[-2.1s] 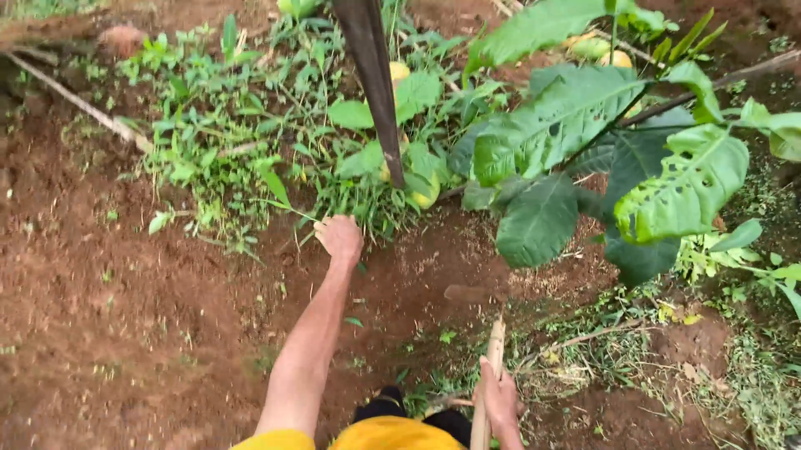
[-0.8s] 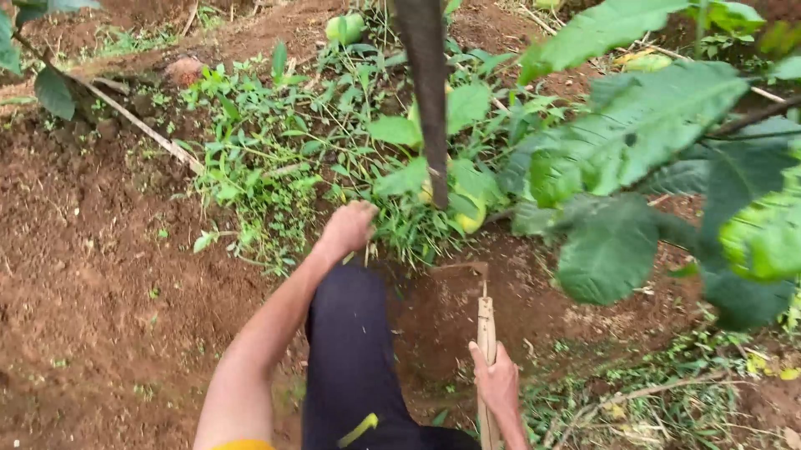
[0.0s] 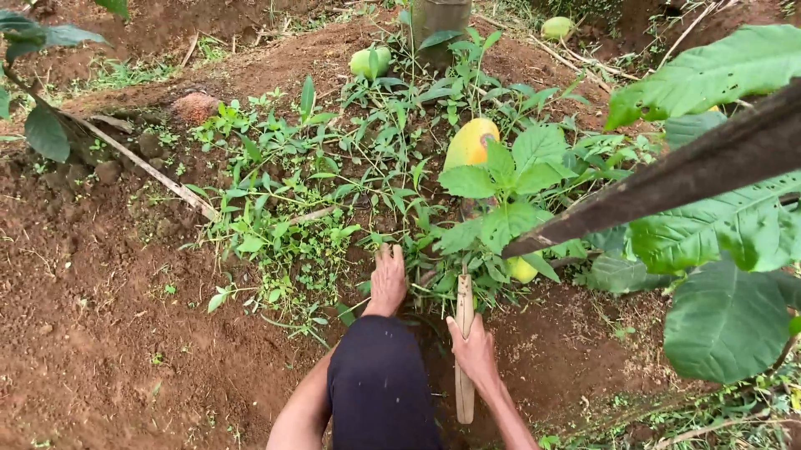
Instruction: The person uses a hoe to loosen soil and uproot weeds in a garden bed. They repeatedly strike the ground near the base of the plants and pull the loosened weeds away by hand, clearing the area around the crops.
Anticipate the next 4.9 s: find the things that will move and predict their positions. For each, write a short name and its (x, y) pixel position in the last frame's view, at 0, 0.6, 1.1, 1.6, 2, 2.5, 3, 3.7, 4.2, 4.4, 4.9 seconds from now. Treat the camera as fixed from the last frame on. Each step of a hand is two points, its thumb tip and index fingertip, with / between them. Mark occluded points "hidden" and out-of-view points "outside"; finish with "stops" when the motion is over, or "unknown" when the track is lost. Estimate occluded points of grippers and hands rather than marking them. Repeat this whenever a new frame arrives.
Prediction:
small hoe with wooden handle: (464, 319) (456, 304) (461, 305) (457, 276) (457, 273) (452, 303) (452, 296) (452, 295) (441, 297) (451, 303) (445, 294)
left hand: (382, 271)/(396, 258) (400, 281)/(392, 267) (415, 290)/(417, 282) (410, 277)/(421, 286) (409, 277)/(422, 286) (409, 276)/(418, 284) (411, 277)/(422, 291) stops
right hand: (453, 323)/(461, 322) (449, 302)/(447, 313) (452, 293)/(455, 306) (451, 287)/(448, 298) (446, 284)/(445, 294) (441, 297)/(445, 315) (443, 299)/(449, 310) (442, 300)/(449, 309) (425, 307)/(442, 311) (435, 297)/(443, 309) (435, 307)/(442, 314)

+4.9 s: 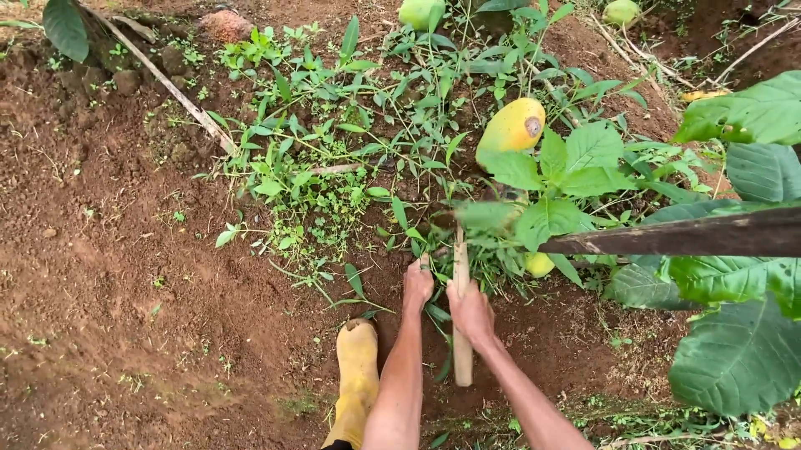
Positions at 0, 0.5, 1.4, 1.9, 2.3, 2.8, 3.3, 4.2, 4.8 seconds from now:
small hoe with wooden handle: (461, 278) (480, 259) (456, 278) (476, 263) (470, 280) (465, 279) (460, 276) (478, 247) (474, 287)
left hand: (425, 256)/(434, 267) (425, 257)/(430, 265) (421, 258)/(424, 265) (420, 262)/(431, 273) (417, 258)/(428, 272) (421, 260)/(430, 272) (428, 272)/(430, 276) (426, 273)/(432, 273) (423, 257)/(431, 262)
right hand: (449, 288)/(454, 297) (474, 265)/(473, 271) (445, 285)/(448, 292) (466, 257)/(461, 279) (460, 276)/(461, 288) (453, 287)/(460, 297) (448, 287)/(456, 293) (464, 257)/(461, 266) (462, 300)/(487, 286)

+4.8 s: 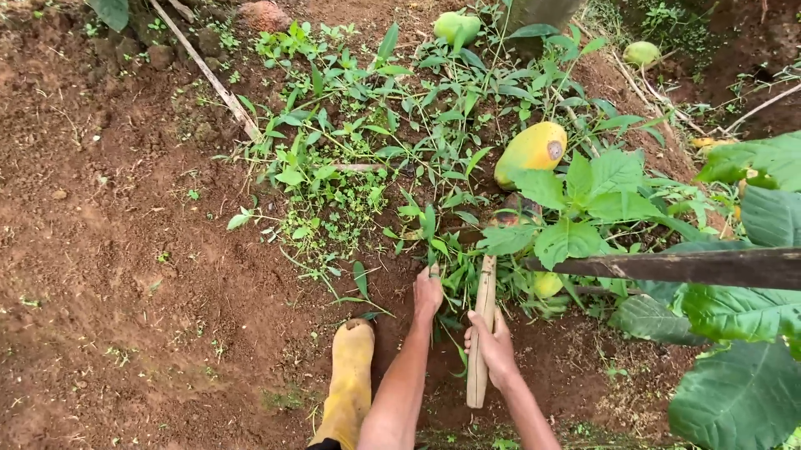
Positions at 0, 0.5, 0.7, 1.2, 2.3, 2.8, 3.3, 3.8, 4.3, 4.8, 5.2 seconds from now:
small hoe with wooden handle: (484, 302) (487, 294) (501, 265) (498, 273) (473, 298) (532, 254) (469, 302) (493, 276) (484, 297) (469, 325) (505, 337)
clump of grassy weeds: (446, 262) (450, 264) (449, 261) (446, 265) (440, 265) (442, 266) (429, 265) (429, 268) (421, 276) (423, 313) (441, 370)
left hand: (433, 267)/(440, 273) (428, 275)/(433, 266) (429, 276)/(429, 262) (426, 283)/(428, 263) (428, 283)/(428, 258) (425, 284)/(424, 263) (424, 283)/(418, 266) (427, 260)/(433, 277) (421, 275)/(429, 284) (424, 315)/(425, 319) (438, 350)/(422, 332)
right hand: (472, 314)/(496, 303) (473, 303)/(473, 311) (478, 281)/(474, 291) (480, 286)/(478, 305) (458, 312)/(457, 318) (494, 284)/(492, 286) (455, 315)/(454, 324) (468, 300)/(463, 305) (469, 319)/(469, 329) (456, 345)/(456, 354) (491, 357)/(497, 370)

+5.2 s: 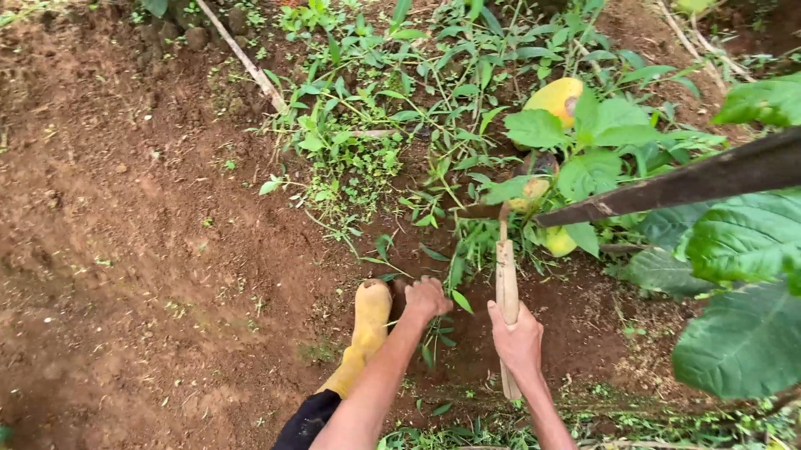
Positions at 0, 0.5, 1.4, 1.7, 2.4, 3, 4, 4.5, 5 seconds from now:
small hoe with wooden handle: (506, 288) (544, 295) (509, 245) (515, 253) (511, 254) (495, 279) (485, 316) (496, 273) (497, 352)
clump of grassy weeds: (441, 312) (416, 290) stops
small tuft of grass: (476, 247) (476, 247) (465, 210) (458, 221) (457, 213) (450, 250) (457, 286) hidden hidden
left hand: (448, 304)/(434, 289) (495, 225)/(457, 221) (474, 231)/(475, 239) (457, 235)/(461, 248) (463, 236)/(441, 229) (455, 268)/(437, 265) (456, 308)/(447, 317) (459, 273)/(445, 251) (479, 362)/(479, 330)
right hand: (491, 305)/(498, 318) (526, 318)/(534, 326) (497, 267)/(503, 273) (502, 273)/(507, 279) (503, 277)/(512, 282) (480, 293)/(486, 307) (481, 319)/(474, 335) (490, 275)/(483, 294) (496, 361)/(489, 384)

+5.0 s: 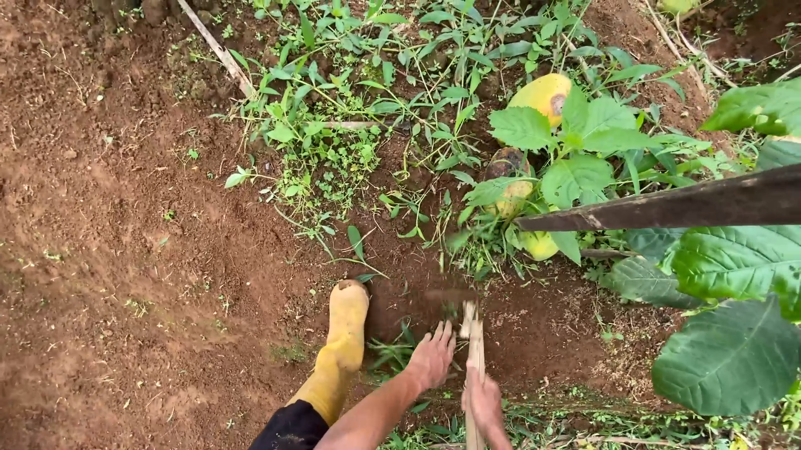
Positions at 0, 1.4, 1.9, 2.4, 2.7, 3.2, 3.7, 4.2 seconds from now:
small hoe with wooden handle: (476, 360) (475, 273) (476, 262) (476, 315) (496, 306) (492, 262) (476, 217) (470, 244)
small leafy weed: (407, 210) (407, 210) (407, 210) (407, 210) (407, 210) (406, 193) (400, 206) (400, 201)
left hand: (457, 370)/(458, 337) (438, 237)/(441, 249) (408, 288)/(410, 291) (424, 236)/(418, 236) (447, 202)/(429, 192) (434, 200)/(423, 194) (434, 207)/(435, 207) (437, 212)/(438, 216)
right hand: (474, 370)/(466, 394) (464, 275)/(463, 289) (467, 270)/(468, 284) (467, 323)/(468, 331) (485, 317)/(484, 326) (478, 279)/(483, 287) (461, 228)/(462, 238) (460, 250)/(467, 261)

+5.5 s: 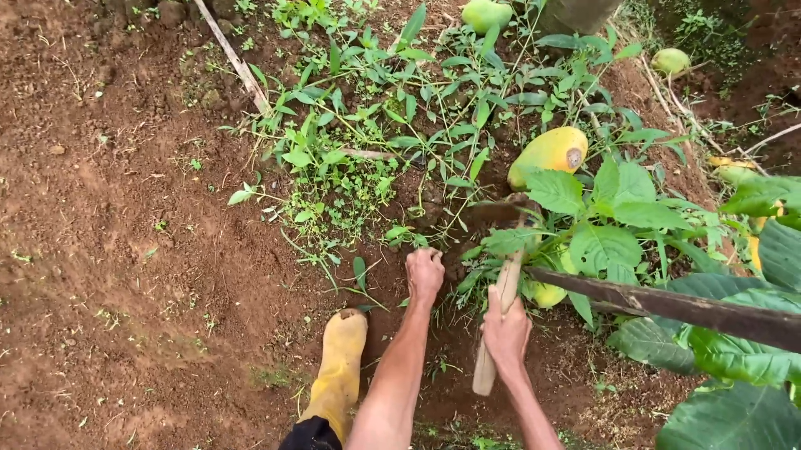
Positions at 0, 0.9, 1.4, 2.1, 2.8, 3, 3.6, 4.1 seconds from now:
small hoe with wooden handle: (507, 281) (501, 281) (511, 276) (479, 325) (490, 336) (481, 332) (503, 340) (480, 295)
trailing weed stem: (461, 194) (461, 194) (461, 194) (461, 194) (461, 194) (464, 201) (448, 220) (463, 209)
left hand: (441, 258)/(444, 258) (436, 258)/(433, 260) (433, 266)/(433, 262) (417, 268)/(417, 267) (444, 228)/(450, 245) (438, 226)/(446, 235) (412, 249)/(412, 254) (437, 255)/(436, 265)
right hand: (494, 294)/(492, 302) (492, 287)/(488, 298) (494, 287)/(485, 301) (470, 329)/(462, 345) (475, 356)/(480, 366) (469, 349)/(475, 361) (487, 362)/(485, 370) (475, 298)/(475, 308)

